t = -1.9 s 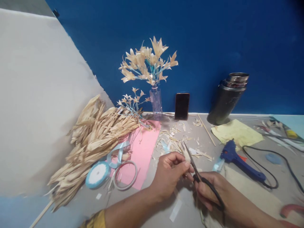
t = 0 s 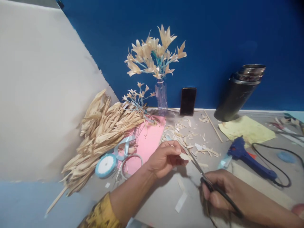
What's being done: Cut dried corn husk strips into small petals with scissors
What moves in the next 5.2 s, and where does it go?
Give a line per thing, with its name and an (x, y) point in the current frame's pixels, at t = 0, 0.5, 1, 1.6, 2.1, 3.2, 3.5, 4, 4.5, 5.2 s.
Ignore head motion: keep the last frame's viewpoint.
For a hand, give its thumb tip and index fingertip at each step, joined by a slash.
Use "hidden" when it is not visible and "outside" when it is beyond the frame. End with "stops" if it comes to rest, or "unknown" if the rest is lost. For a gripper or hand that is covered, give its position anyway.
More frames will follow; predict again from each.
black-handled scissors: (205, 179) (206, 181) (207, 180) (207, 181) (212, 163) (203, 173) (202, 172) (204, 172) (204, 172) (215, 165)
small corn husk petal piece: (185, 156) (185, 158) (189, 159) (188, 160) (187, 154) (191, 153) (192, 155) (191, 155) (191, 154) (199, 168)
left hand: (183, 153)/(179, 154) (183, 154)/(179, 154) (189, 156)/(182, 156) (188, 156)/(182, 157) (189, 153)/(184, 154) (195, 158)/(189, 154) (196, 159)/(189, 154) (196, 159)/(189, 153) (197, 159)/(189, 154) (202, 165)/(195, 167)
right hand: (204, 200)/(214, 204) (202, 199)/(217, 209) (212, 195)/(216, 206) (205, 197)/(219, 210) (199, 177)/(206, 179) (195, 180)/(206, 196) (191, 182)/(206, 193) (194, 181)/(212, 197) (192, 181)/(213, 197) (198, 176)/(204, 172)

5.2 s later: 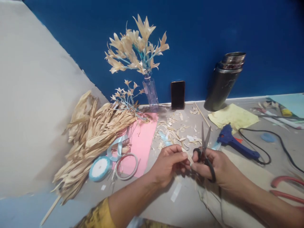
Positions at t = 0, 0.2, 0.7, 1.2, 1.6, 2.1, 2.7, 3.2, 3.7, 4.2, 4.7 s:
black-handled scissors: (204, 154) (205, 149) (191, 163) (192, 163) (204, 151) (215, 150) (218, 153) (193, 167) (193, 163) (210, 150) (191, 166)
small corn husk petal piece: (190, 159) (180, 149) (177, 143) (178, 145) (184, 152) (192, 156) (192, 163) (179, 150) (179, 148) (193, 162) (180, 152)
left hand: (191, 156)/(185, 158) (183, 150)/(177, 150) (178, 145)/(174, 148) (179, 147)/(175, 150) (186, 153)/(181, 155) (189, 155)/(188, 154) (191, 159)/(188, 162) (181, 149)/(176, 151) (180, 147)/(176, 149) (200, 166)/(190, 164) (183, 156)/(178, 156)
right hand: (188, 166)/(195, 162) (189, 159)/(195, 159) (181, 174)/(194, 181) (182, 174)/(197, 182) (189, 160)/(193, 161) (195, 158)/(200, 154) (201, 164)/(203, 163) (188, 180)/(196, 186) (185, 175)/(201, 184) (192, 156)/(197, 155) (184, 178)/(199, 187)

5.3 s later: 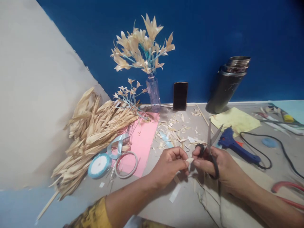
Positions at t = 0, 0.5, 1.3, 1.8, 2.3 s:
black-handled scissors: (209, 151) (208, 157) (218, 146) (225, 137) (242, 132)
small corn husk petal piece: (190, 161) (196, 172) (194, 164) (203, 149) (216, 142)
left hand: (191, 165)/(187, 162) (203, 177)/(192, 175) (198, 165)/(190, 168) (200, 150)/(194, 150) (214, 144)/(209, 147)
right hand: (191, 161)/(195, 156) (194, 175)/(198, 167) (204, 160)/(203, 157) (207, 146)/(208, 148) (223, 139)/(217, 143)

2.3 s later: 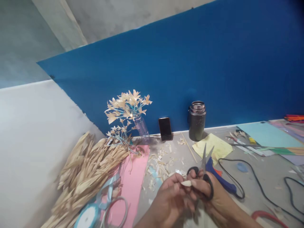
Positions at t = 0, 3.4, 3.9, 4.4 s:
black-handled scissors: (203, 171) (175, 208) (195, 166) (191, 167)
left hand: (182, 187)/(184, 187) (177, 210)/(179, 192) unknown
right hand: (189, 181)/(190, 182) (186, 220)/(181, 221) (188, 179)/(188, 169) (187, 177)/(190, 177)

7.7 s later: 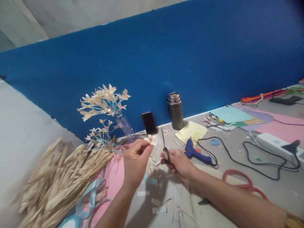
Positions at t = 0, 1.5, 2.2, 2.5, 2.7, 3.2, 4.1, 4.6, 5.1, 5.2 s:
black-handled scissors: (165, 149) (153, 167) (174, 141) (174, 140) (175, 139) (175, 137) (180, 133) (180, 134) (176, 136) (176, 135)
pile of corn husk trimmings: (154, 165) (154, 165) (148, 161) (149, 160) (156, 175) (159, 176) (153, 167) (154, 167) (153, 172) (152, 174)
short light blue ribbon scrap: (151, 181) (151, 181) (151, 181) (151, 181) (152, 185) (145, 185) stops
left hand: (153, 144)/(153, 147) (162, 163)/(168, 163) (174, 178)/(171, 174) (165, 174)/(168, 180) (142, 165)/(147, 169) (161, 147)/(158, 142) (169, 158)/(171, 156) (173, 170)/(178, 166) (146, 161)/(149, 159) (142, 165)/(147, 164)
right hand: (160, 150)/(165, 159) (164, 181)/(158, 184) (169, 145)/(168, 146) (169, 145)/(170, 146) (171, 142)/(172, 144) (172, 139)/(172, 143) (175, 134)/(176, 139) (174, 135)/(176, 141) (173, 138)/(175, 143) (173, 139)/(175, 142)

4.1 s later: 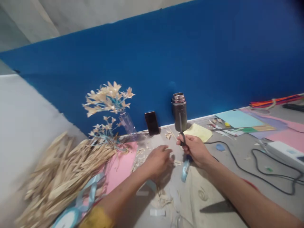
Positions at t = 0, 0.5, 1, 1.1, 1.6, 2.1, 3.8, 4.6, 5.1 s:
black-handled scissors: (182, 134) (183, 135) (178, 138) (178, 137) (178, 139) hidden (170, 158) (173, 159) hidden
pile of corn husk trimmings: (152, 168) (153, 168) (152, 173) (151, 174) (145, 176) (145, 176) (150, 194) (139, 204) (139, 204)
short light blue ribbon scrap: (151, 186) (151, 186) (151, 186) (151, 186) (131, 186) hidden hidden hidden hidden
left hand: (169, 160)/(172, 158) (173, 173)/(178, 169) (146, 161)/(149, 159) (141, 164)/(146, 164) (131, 176)/(132, 178) (115, 160)/(121, 153) (144, 204)/(144, 177) (119, 158)/(123, 160) (120, 157)/(122, 158)
right hand: (177, 135)/(178, 141) (176, 137)/(178, 142) (175, 140)/(177, 144) (175, 140)/(176, 144) (174, 143)/(175, 146) unknown

